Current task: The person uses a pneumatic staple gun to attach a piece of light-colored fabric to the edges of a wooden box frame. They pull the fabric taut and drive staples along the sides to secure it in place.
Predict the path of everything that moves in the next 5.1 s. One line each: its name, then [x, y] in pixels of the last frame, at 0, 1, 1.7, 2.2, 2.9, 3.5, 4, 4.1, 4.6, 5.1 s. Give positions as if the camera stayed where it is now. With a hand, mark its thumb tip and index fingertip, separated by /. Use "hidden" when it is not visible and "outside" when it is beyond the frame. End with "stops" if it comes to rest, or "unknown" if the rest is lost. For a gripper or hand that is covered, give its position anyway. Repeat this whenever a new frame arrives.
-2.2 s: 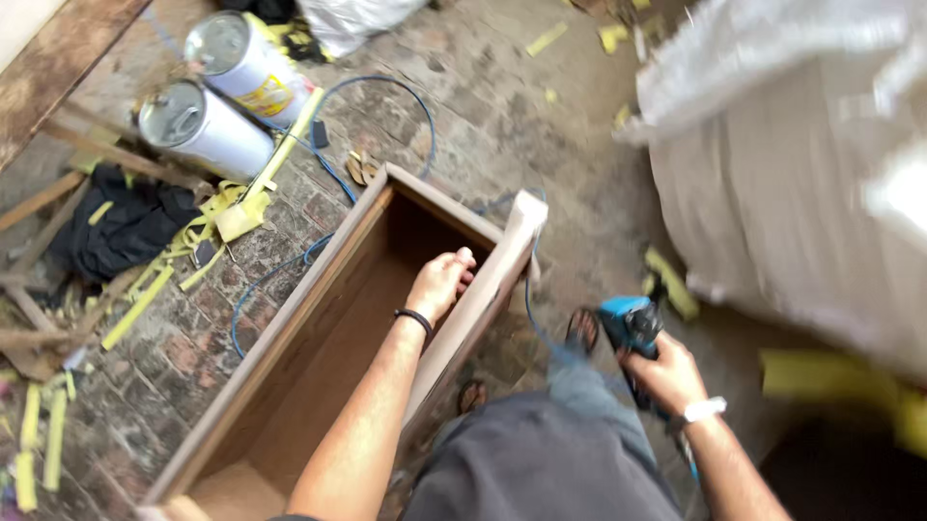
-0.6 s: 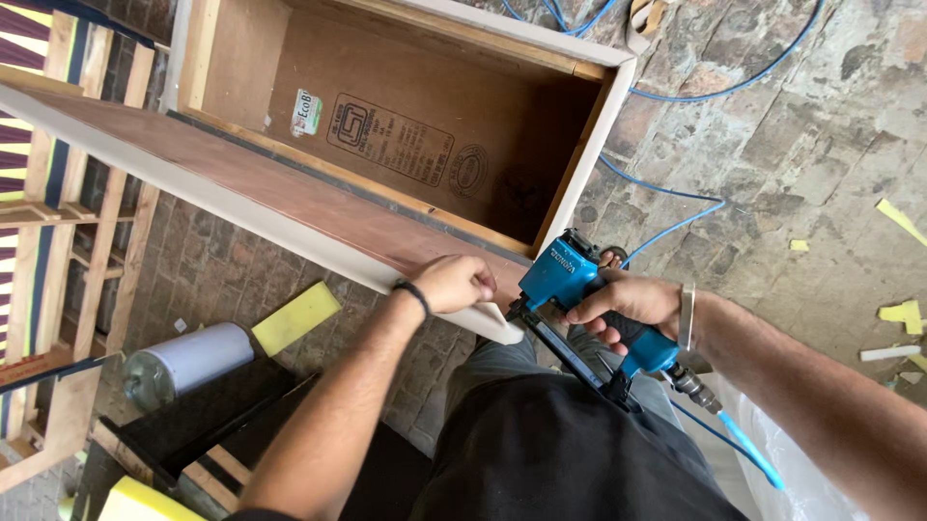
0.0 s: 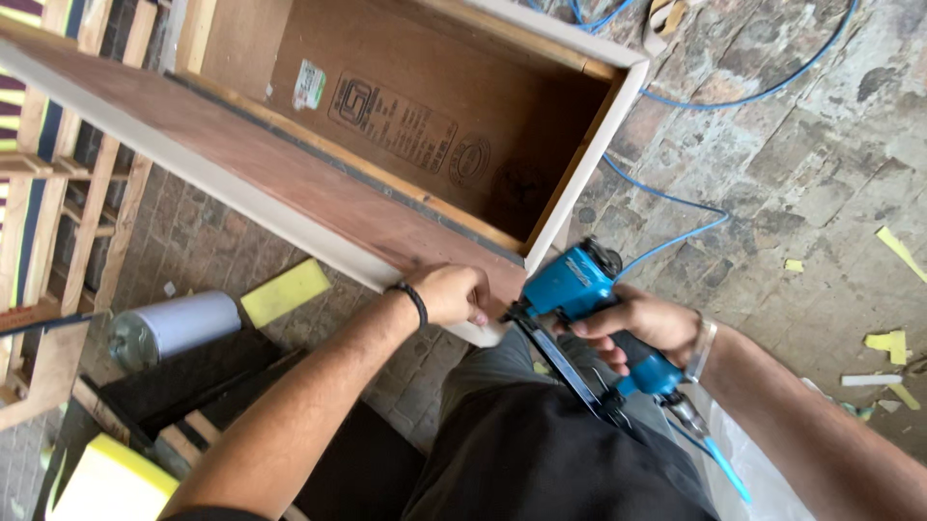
blue pneumatic staple gun: [594, 316] [545, 278] [596, 229] [584, 263] [571, 265] [562, 273] [550, 210] [536, 176] [313, 151] [283, 154]
hinged plywood box lid edged with cream fabric: [253, 181] [240, 165] [377, 224] [407, 244] [408, 236] [407, 237] [366, 221] [352, 209] [282, 177] [247, 167]
left hand: [484, 321]/[480, 304] [471, 272]/[461, 258] [512, 326]/[495, 298] [505, 302]/[499, 306] [509, 308]/[494, 303] [500, 309]/[481, 321] [448, 334]/[456, 313] [432, 323]/[455, 299] [274, 216]/[261, 202] [293, 199]/[266, 209]
right hand: [576, 334]/[558, 333] [532, 297]/[543, 303] [612, 250]/[608, 244] [594, 283]/[572, 280] [582, 283]/[559, 289] [573, 291]/[549, 299] [547, 221]/[549, 225] [528, 184]/[535, 191] [312, 191]/[317, 186] [293, 186]/[292, 175]

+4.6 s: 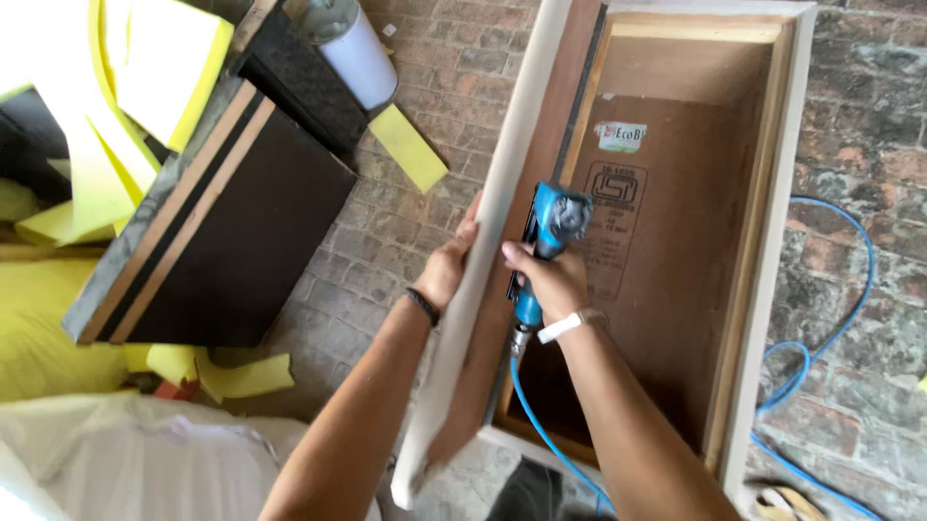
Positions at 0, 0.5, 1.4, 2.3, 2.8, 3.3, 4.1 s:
blue pneumatic staple gun: [547, 243] [540, 201] [540, 301] [502, 424] [497, 459] [489, 483] [591, 343]
hinged plywood box lid edged with cream fabric: [514, 217] [517, 174] [527, 192] [519, 227] [501, 252] [496, 271] [518, 200]
left hand: [471, 223]/[484, 196] [494, 229]/[479, 198] [465, 328]/[452, 277] [439, 414]/[424, 352] [423, 474]/[409, 413] [412, 493]/[405, 432] [424, 377]/[435, 347]
right hand: [506, 251]/[513, 250] [509, 217]/[520, 212] [533, 322]/[523, 303] [498, 452]/[494, 430] [493, 493]/[503, 480] [492, 489]/[478, 466] [578, 366]/[582, 371]

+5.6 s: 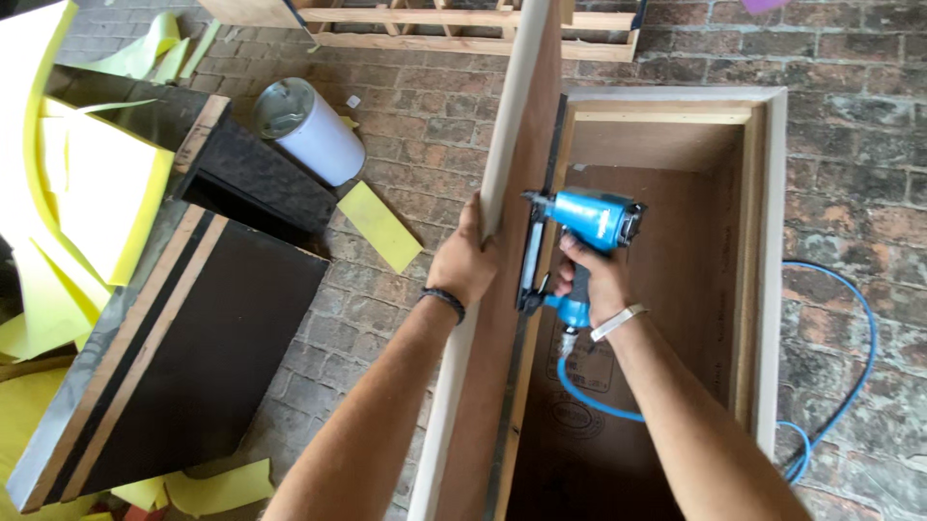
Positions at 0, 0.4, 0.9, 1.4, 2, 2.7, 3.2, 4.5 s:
blue pneumatic staple gun: [579, 243] [555, 274] [529, 386] [541, 494] outside outside outside outside
hinged plywood box lid edged with cream fabric: [500, 260] [496, 282] [491, 323] [495, 373] [510, 424] [532, 339] [531, 294] [550, 123]
left hand: [490, 239]/[468, 187] [486, 270]/[465, 214] [445, 438]/[427, 365] outside/[406, 469] outside/[411, 495] outside [486, 430]/[422, 429] [568, 58]/[503, 31]
right hand: [562, 241]/[563, 244] [541, 281]/[531, 280] [521, 406]/[511, 403] [523, 509]/[514, 498] outside outside outside outside

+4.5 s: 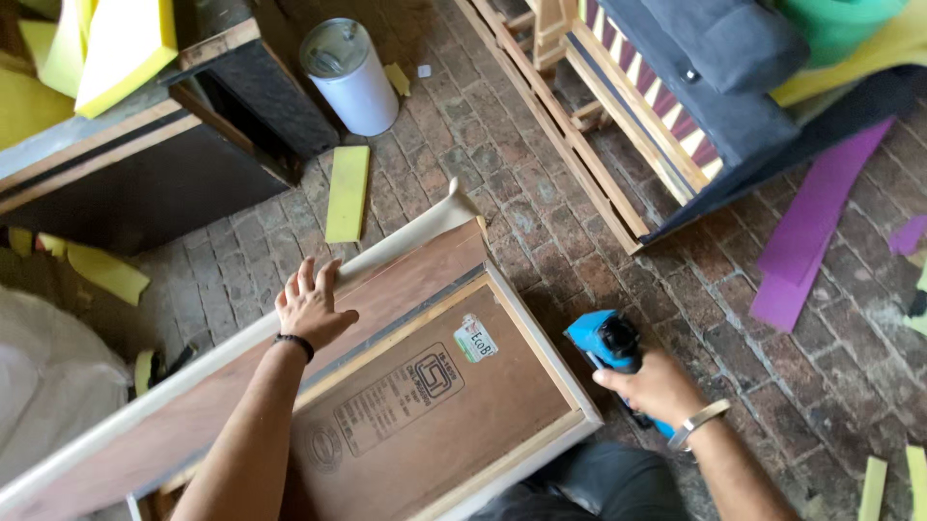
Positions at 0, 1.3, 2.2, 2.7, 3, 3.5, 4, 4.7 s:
blue pneumatic staple gun: [611, 353] [464, 135] [439, 200] [453, 208] [451, 224] [446, 232] [442, 230] [433, 224]
hinged plywood box lid edged with cream fabric: [239, 373] [295, 308] [347, 265] [371, 287] [383, 287] [382, 299] [385, 305] [379, 295]
left hand: [356, 314]/[334, 255] [474, 206]/[474, 213] [484, 196]/[474, 215] [485, 229]/[482, 235] [482, 233]/[482, 244] [482, 240]/[485, 255] [484, 243]/[493, 262] [476, 230]/[483, 244]
right hand: [598, 368]/[625, 383] [484, 160]/[478, 156] [469, 194]/[442, 193] [484, 204]/[461, 202] [477, 214]/[459, 213] [470, 221]/[451, 223] [466, 219]/[448, 224] [454, 213]/[446, 216]

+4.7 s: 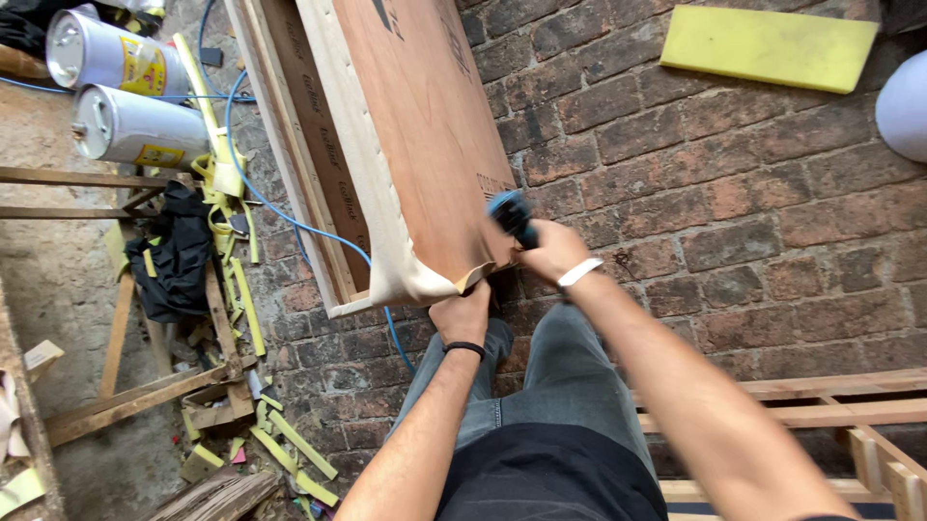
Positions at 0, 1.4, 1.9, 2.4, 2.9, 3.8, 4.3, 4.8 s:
blue pneumatic staple gun: [511, 219] [536, 307] [576, 314] [558, 326] [493, 302] [534, 253] [402, 396] [352, 354]
hinged plywood box lid edged with cream fabric: [413, 123] [409, 67] [393, 75] [380, 89] [371, 60] [363, 57] [343, 99] [316, 60]
left hand: [481, 277]/[465, 279] [423, 325]/[361, 295] [418, 319]/[386, 286] [392, 294]/[386, 307] [411, 281]/[408, 290] [438, 260]/[441, 256] [421, 270]/[409, 261] [401, 260]/[409, 238]
right hand: [514, 254]/[524, 239] [526, 318]/[509, 321] [563, 329]/[537, 320] [538, 350]/[517, 332] [481, 323]/[460, 316] [537, 320]/[568, 286] [421, 468]/[402, 367] [356, 390]/[358, 333]

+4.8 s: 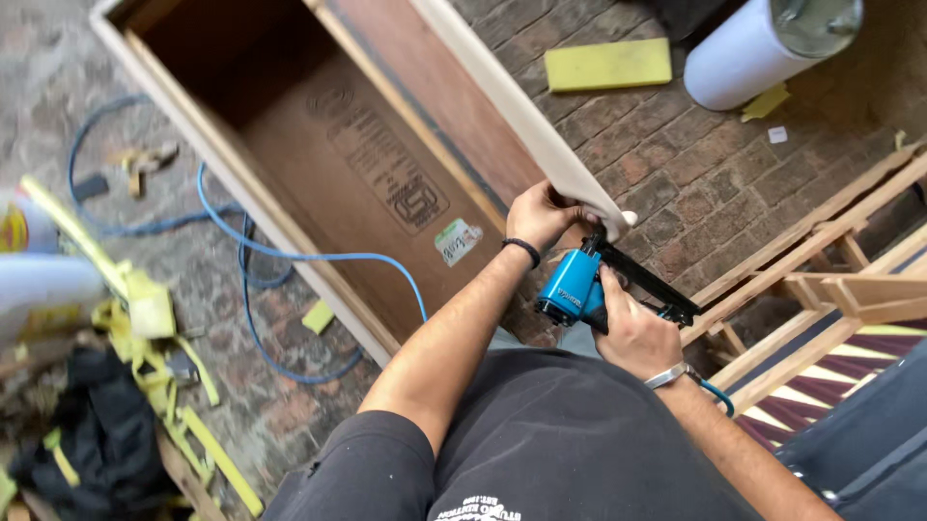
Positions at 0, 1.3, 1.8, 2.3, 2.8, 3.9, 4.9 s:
blue pneumatic staple gun: [594, 289] [643, 178] [615, 190] [684, 176] [682, 200] [697, 204] [688, 202]
hinged plywood box lid edged with cream fabric: [471, 87] [580, 51] [583, 44] [576, 60] [578, 65] [597, 70] [592, 59]
left hand: [584, 212]/[577, 198] [668, 202]/[655, 191] [660, 197]/[647, 190] [641, 201]/[612, 178] [632, 211]/[613, 193] [643, 207]/[638, 200] [645, 208]/[636, 195]
right hand: [604, 320]/[603, 263] [643, 198]/[635, 185] [620, 214]/[618, 195] [692, 187]/[683, 187] [695, 213]/[687, 214] [712, 215]/[688, 223] [697, 210]/[681, 220]

